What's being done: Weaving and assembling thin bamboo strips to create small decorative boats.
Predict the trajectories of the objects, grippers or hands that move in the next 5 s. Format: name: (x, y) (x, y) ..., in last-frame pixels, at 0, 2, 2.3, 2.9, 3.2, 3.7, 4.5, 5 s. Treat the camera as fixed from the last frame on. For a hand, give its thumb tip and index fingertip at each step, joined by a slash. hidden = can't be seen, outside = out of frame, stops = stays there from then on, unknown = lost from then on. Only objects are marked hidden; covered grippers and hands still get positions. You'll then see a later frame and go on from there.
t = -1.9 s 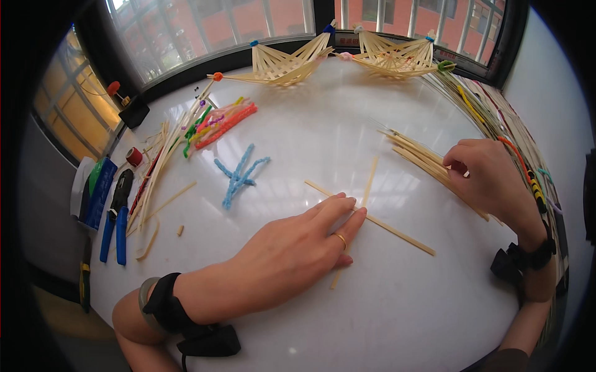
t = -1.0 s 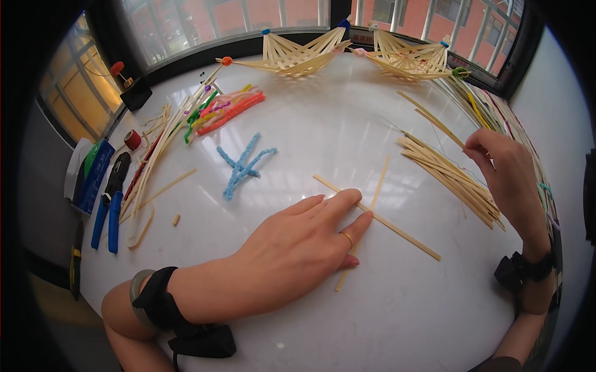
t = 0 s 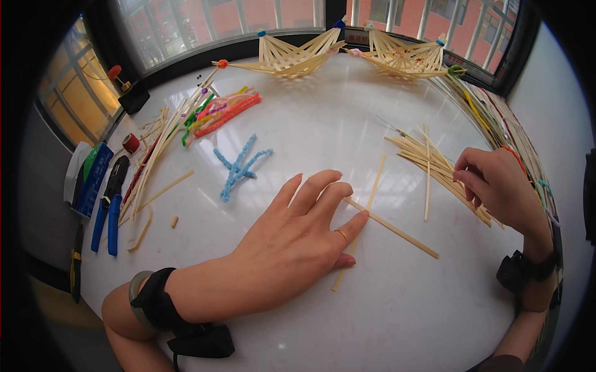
thin bamboo strip: (427, 174) (427, 174) (427, 174) (421, 166) (440, 179) (448, 157) (443, 191) (432, 205)
left hand: (343, 261)/(359, 218) (344, 264)/(359, 216) (343, 266)/(365, 210) (345, 264)/(367, 208) (342, 263)/(367, 210) (344, 264)/(363, 195) (345, 263)/(372, 213) (345, 263)/(370, 214)
right hand: (458, 175)/(463, 184) (434, 247)/(407, 218) (437, 247)/(409, 216) (444, 176)/(434, 164) (451, 177)/(450, 177) (458, 158)/(458, 153) (448, 197)/(446, 192) (438, 205)/(434, 205)

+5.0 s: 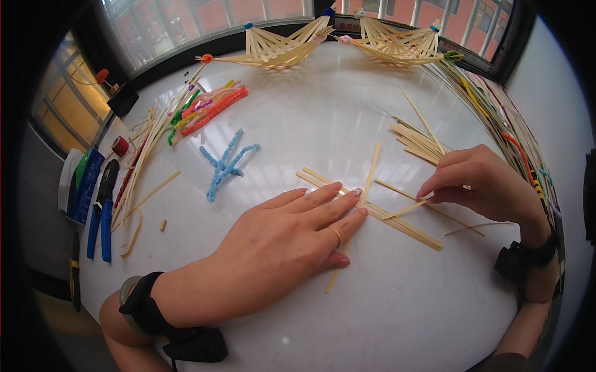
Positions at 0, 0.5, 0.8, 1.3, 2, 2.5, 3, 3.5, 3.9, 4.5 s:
flat bamboo strip: hidden hidden hidden hidden (463, 141) (451, 198) (435, 203) (443, 179) (437, 207) (390, 272)
thin bamboo strip: (430, 199) (439, 153) (453, 127) hidden hidden hidden hidden hidden hidden hidden
right hand: (437, 198)/(433, 198) (448, 161)/(446, 154) (458, 129)/(455, 122) (462, 172)/(463, 164) (475, 145)/(470, 145) (464, 194)/(458, 193) (441, 209)/(439, 201) (447, 182)/(449, 178) (433, 216)/(438, 208) (390, 273)/(387, 274)

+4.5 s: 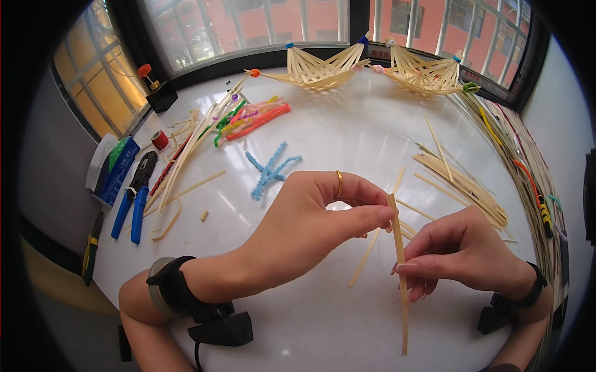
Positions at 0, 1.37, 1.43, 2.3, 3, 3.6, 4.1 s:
flat bamboo strip: (401, 267) (403, 297) (403, 299) (402, 301) (409, 258) (410, 217) (401, 204)
left hand: (384, 217)/(384, 213) (390, 255)/(383, 254) (389, 252)/(382, 252) (386, 256)/(381, 256) (401, 189)/(391, 190) (400, 142)/(394, 153) (400, 120)/(392, 129)
right hand: (401, 268)/(399, 271) (402, 266)/(397, 280) (401, 265)/(394, 279) (402, 260)/(392, 269) (410, 224)/(400, 232) (408, 159)/(399, 171) (399, 190)/(390, 193)

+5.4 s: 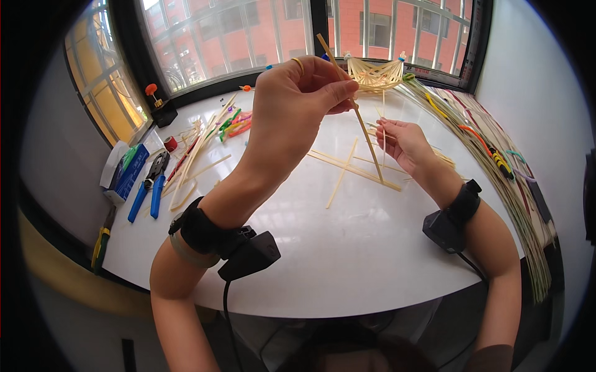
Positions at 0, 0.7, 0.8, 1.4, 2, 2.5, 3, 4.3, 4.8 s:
flat bamboo strip: (357, 110) (336, 151) (339, 151) (395, 133) (406, 154) (399, 160) (394, 166) (392, 168) (379, 173)
left hand: (351, 84)/(346, 83) (328, 118)/(327, 121) (331, 119)/(330, 123) (338, 148)/(341, 139) (333, 181)/(350, 169) (328, 180)/(350, 170) (325, 179)/(350, 169) (328, 180)/(357, 175) (327, 179)/(356, 172)
right hand: (380, 119)/(375, 124) (414, 146)/(416, 149) (413, 144)/(414, 147) (390, 129)/(389, 133) (408, 154)/(411, 152) (401, 159)/(404, 157) (397, 167)/(399, 164) (397, 167)/(397, 165) (396, 150)/(387, 148)

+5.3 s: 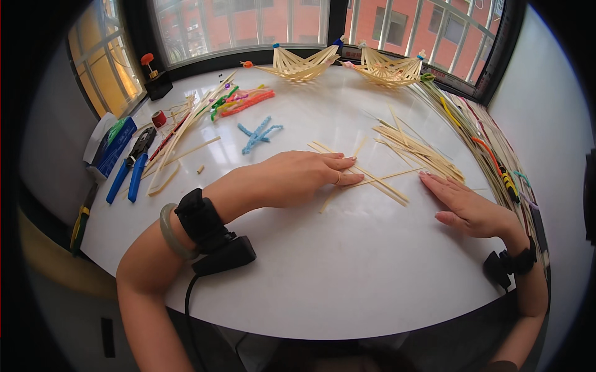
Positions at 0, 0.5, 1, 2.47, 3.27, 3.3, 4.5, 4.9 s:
flat bamboo strip: (346, 173) (346, 173) (346, 173) (347, 176) (346, 183) stops
flat bamboo strip: (364, 178) (364, 178) (364, 178) (352, 177) (355, 185) stops
flat bamboo strip: (386, 177) (373, 176) (359, 176) (352, 177) (350, 184) stops
left hand: (318, 177)/(361, 177) (320, 171)/(352, 142) (330, 177)/(356, 142) (342, 180)/(350, 152) (346, 204)/(351, 163) (346, 205)/(351, 164) (336, 195)/(349, 166) (329, 187)/(338, 164)

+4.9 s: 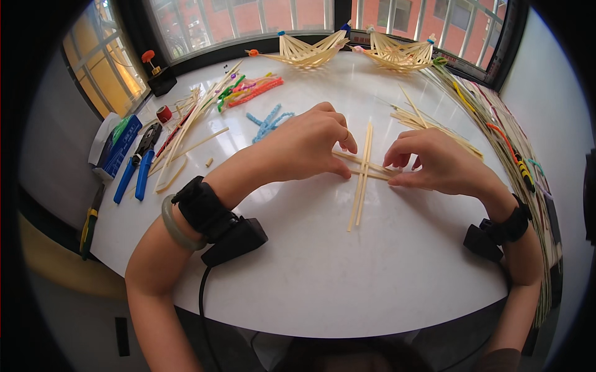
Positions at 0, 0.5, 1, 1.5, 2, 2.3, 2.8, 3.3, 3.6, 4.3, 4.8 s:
left hand: (344, 175)/(353, 151) (347, 171)/(350, 159) (346, 168)/(349, 161) (344, 170)/(346, 164) (321, 169)/(363, 164) (317, 184)/(355, 168) (319, 197)/(347, 172) (338, 168)/(362, 154) (342, 184)/(366, 168) stops
right hand: (395, 183)/(394, 167) (395, 178)/(393, 169) (395, 176)/(387, 166) (396, 188)/(374, 186) (404, 189)/(373, 185) (404, 186)/(381, 171) (400, 223)/(385, 185) (396, 229)/(388, 185) (397, 218)/(390, 180) (380, 278)/(364, 211) (388, 258)/(372, 184)

